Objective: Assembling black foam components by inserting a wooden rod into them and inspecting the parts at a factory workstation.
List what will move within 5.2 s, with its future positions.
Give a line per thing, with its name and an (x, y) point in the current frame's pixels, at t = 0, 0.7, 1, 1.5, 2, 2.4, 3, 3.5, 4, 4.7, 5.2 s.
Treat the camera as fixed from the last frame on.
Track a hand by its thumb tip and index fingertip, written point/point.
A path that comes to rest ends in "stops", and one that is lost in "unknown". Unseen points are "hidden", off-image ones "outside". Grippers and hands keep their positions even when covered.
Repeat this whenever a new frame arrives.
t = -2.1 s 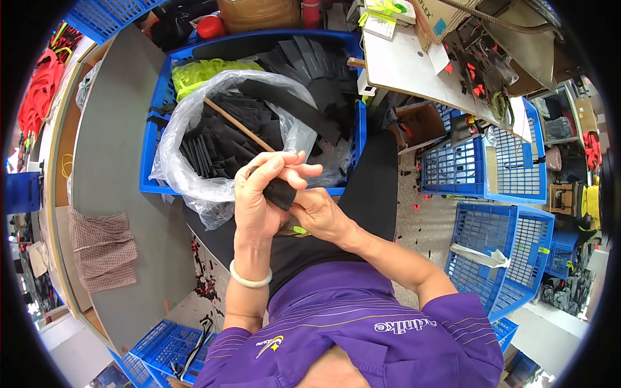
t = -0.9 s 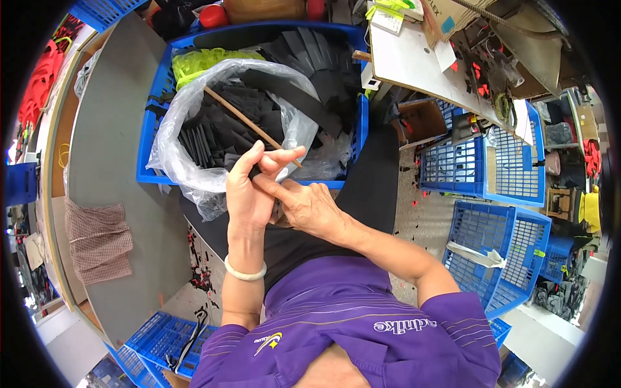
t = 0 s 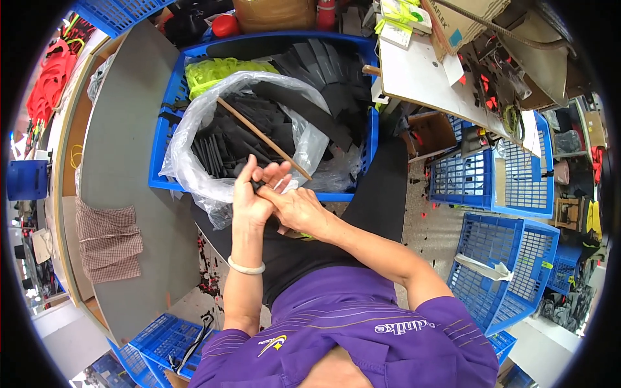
wooden rod: (263, 138) (264, 151) (274, 192) (249, 213) (229, 215) (226, 199) (229, 172) (274, 161) (245, 148) stops
short black fabric sleeve: (256, 184) (206, 174) (198, 173) (177, 182) (149, 197) (132, 193) (209, 173) (186, 169) (261, 188) (268, 178) (271, 175)
left hand: (251, 158)/(254, 180) (191, 161)/(203, 169) (181, 159)/(194, 168) (194, 168)/(214, 194) (176, 181)/(191, 211) (137, 187)/(176, 197) (194, 170)/(189, 175) (177, 158)/(184, 159) (264, 175)/(272, 173) (272, 177)/(288, 181) (274, 170)/(290, 171)
right hand: (280, 208)/(268, 195) (321, 186)/(321, 180) (351, 226)/(344, 211) (325, 251)/(316, 231) (321, 243)/(308, 223) (332, 248)/(318, 229) (306, 226)/(299, 237) (332, 187)/(334, 187) (252, 148)/(259, 153) (310, 119)/(317, 113) (317, 119)/(317, 118)

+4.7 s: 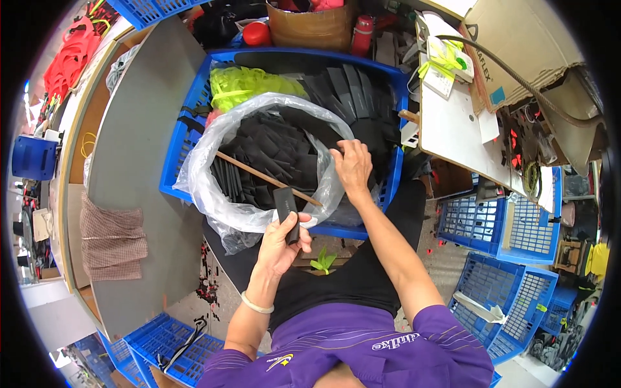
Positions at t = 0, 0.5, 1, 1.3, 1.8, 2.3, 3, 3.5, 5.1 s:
short black fabric sleeve: (287, 214) (289, 209) (298, 207) (289, 183) (283, 174) (269, 187) (270, 193) (269, 209) (251, 187)
long black foam strip: (320, 129) (322, 133) (322, 133) (328, 157) (346, 209) (325, 209) (304, 198) (335, 227) (301, 224)
left hand: (291, 214)/(307, 219) (294, 205)/(309, 207) (303, 203)/(316, 202) (293, 178)/(307, 178) (291, 167)/(301, 164) (279, 184)/(289, 180) (271, 189)/(287, 180) (276, 193)/(281, 194) (282, 184)/(279, 180)
right hand: (334, 153)/(342, 147) (340, 152)/(340, 150) (333, 152)/(334, 152) (328, 154)/(337, 151) (351, 210)/(351, 198) (308, 126)/(311, 121) (297, 206)/(300, 185) (328, 225)/(330, 222) (309, 258)/(295, 219)

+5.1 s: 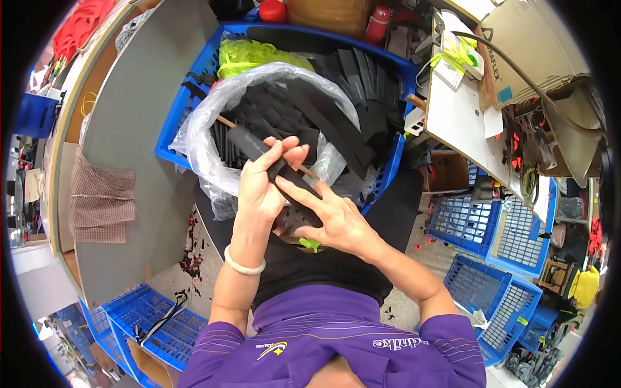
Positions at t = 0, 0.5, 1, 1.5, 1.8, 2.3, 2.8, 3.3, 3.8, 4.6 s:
short black fabric sleeve: (252, 147) (265, 138) (275, 157) (328, 203) (330, 229) (321, 217) (339, 219) (327, 219) (332, 236) (346, 191)
long black foam strip: (299, 189) (301, 190) (302, 187) (354, 202) (360, 224) (344, 225) (350, 219) (361, 236) (357, 243) (344, 200)
left hand: (285, 147)/(282, 144) (290, 143)/(297, 135) (288, 144)/(310, 132) (351, 209)/(348, 184) (342, 270)/(347, 261) (341, 197)/(323, 201) (363, 232)/(366, 224) (348, 214)/(335, 203) (359, 245)/(367, 220) (361, 193)/(372, 202)
right hand: (302, 230)/(292, 187) (307, 212)/(286, 181) (313, 221)/(311, 200) (338, 222)/(350, 182) (357, 229)/(351, 216) (336, 236)/(338, 220) (351, 207)/(367, 201) (337, 258)/(355, 217) (362, 247)/(366, 227) (346, 165)/(353, 170)

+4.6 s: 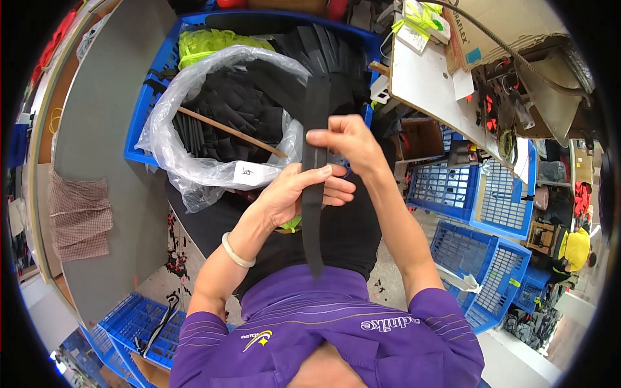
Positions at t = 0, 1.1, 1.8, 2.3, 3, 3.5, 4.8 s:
short black fabric sleeve: hidden hidden hidden (256, 174) (266, 174) (268, 173) (302, 166)
left hand: (330, 165)/(344, 174) (283, 179)/(288, 175) (235, 182)/(232, 177) (247, 177)/(248, 168) (258, 178)/(258, 169) (269, 180)/(263, 170) (305, 172)/(304, 156)
right hand: (312, 138)/(320, 144) (325, 52)/(330, 45) (251, 153)/(260, 150) (287, 176)/(290, 179) (300, 197)/(296, 165) (299, 187)/(306, 159) (324, 170)/(326, 164)

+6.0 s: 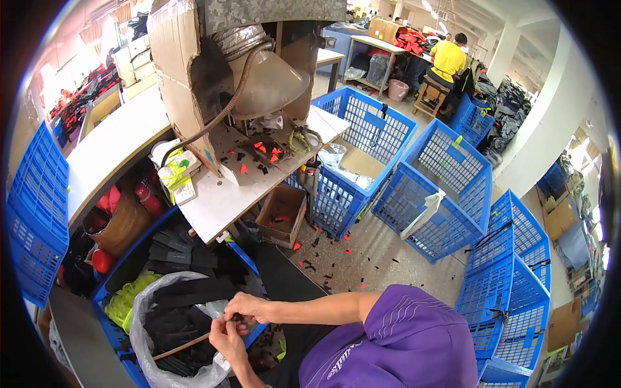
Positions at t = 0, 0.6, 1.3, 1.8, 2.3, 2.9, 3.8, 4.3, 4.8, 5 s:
short black fabric sleeve: (236, 318) (205, 293) (211, 297) (211, 301) (217, 303) (217, 309) (215, 326) (213, 330) (214, 325) (205, 316)
left hand: (228, 318)/(232, 318) (216, 310)/(214, 306) (211, 304)/(210, 303) (214, 306)/(218, 312) (206, 305)/(213, 298) (206, 311)/(217, 319) (197, 326)/(207, 324) (199, 327)/(204, 323) (198, 319)/(201, 316) (196, 321)/(195, 309)
right hand: (228, 316)/(235, 318) (222, 299)/(218, 294) (218, 292)/(216, 278) (231, 302)/(219, 292) (223, 298)/(219, 293) (221, 307)/(211, 297) (224, 334)/(211, 328) (227, 334)/(201, 324) (217, 317)/(208, 313) (207, 309)/(203, 305)

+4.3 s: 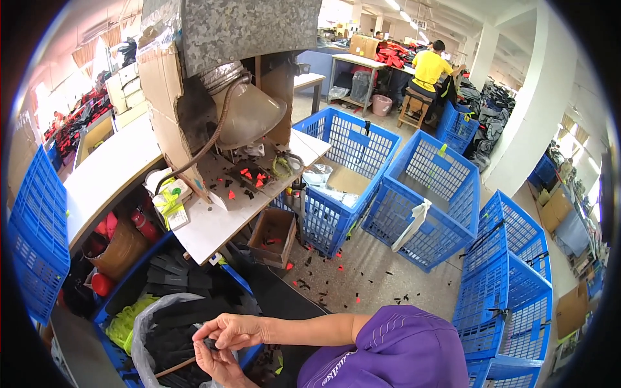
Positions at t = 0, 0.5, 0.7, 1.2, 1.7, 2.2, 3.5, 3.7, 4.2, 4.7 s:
short black fabric sleeve: (210, 344) (210, 339) (201, 331) (207, 332) (206, 331) (212, 331) (206, 329) (209, 326) (210, 328) (214, 326)
left hand: (196, 342)/(201, 339) (195, 334)/(197, 332) (193, 336)/(192, 325) (203, 339)/(201, 326) (205, 339)/(205, 333) (214, 331)/(206, 319) (206, 325)/(209, 327) (207, 327)/(213, 332) (213, 332)/(216, 338) (219, 330)/(219, 337)
right hand: (222, 346)/(198, 338) (212, 331)/(204, 328) (203, 324)/(199, 321) (209, 325)/(207, 322) (208, 331)/(205, 322) (206, 320)/(208, 323) (210, 328)/(213, 321) (216, 325)/(217, 314) (221, 322)/(216, 310) (225, 320)/(224, 315)

